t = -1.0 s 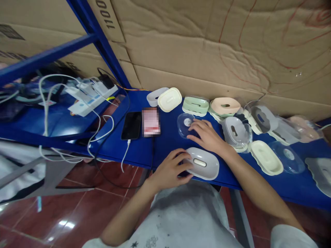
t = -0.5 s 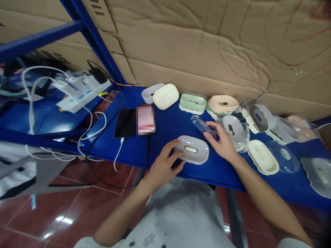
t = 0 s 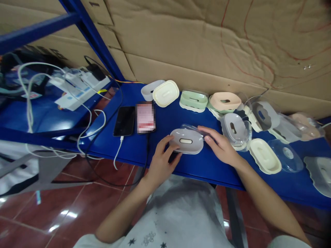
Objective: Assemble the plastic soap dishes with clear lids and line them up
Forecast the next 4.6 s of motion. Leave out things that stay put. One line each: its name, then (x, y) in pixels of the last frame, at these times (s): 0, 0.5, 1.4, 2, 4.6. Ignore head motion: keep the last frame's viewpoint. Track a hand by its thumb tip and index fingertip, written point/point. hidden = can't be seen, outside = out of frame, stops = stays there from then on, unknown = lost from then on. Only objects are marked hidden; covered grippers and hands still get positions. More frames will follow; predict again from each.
gray slotted soap dish: (187, 141) (185, 142) (183, 140) (186, 140) (319, 164)
clear oval lid with sticker: (192, 132) (185, 139) (183, 137) (186, 137) (319, 161)
left hand: (179, 152)/(180, 148) (179, 152)/(175, 135) (177, 151)/(176, 137) (178, 151)/(177, 137) (183, 155)/(186, 149)
right hand: (205, 138)/(198, 128) (195, 154)/(185, 142) (192, 152)/(184, 139) (192, 151)/(185, 137) (288, 161)/(287, 149)

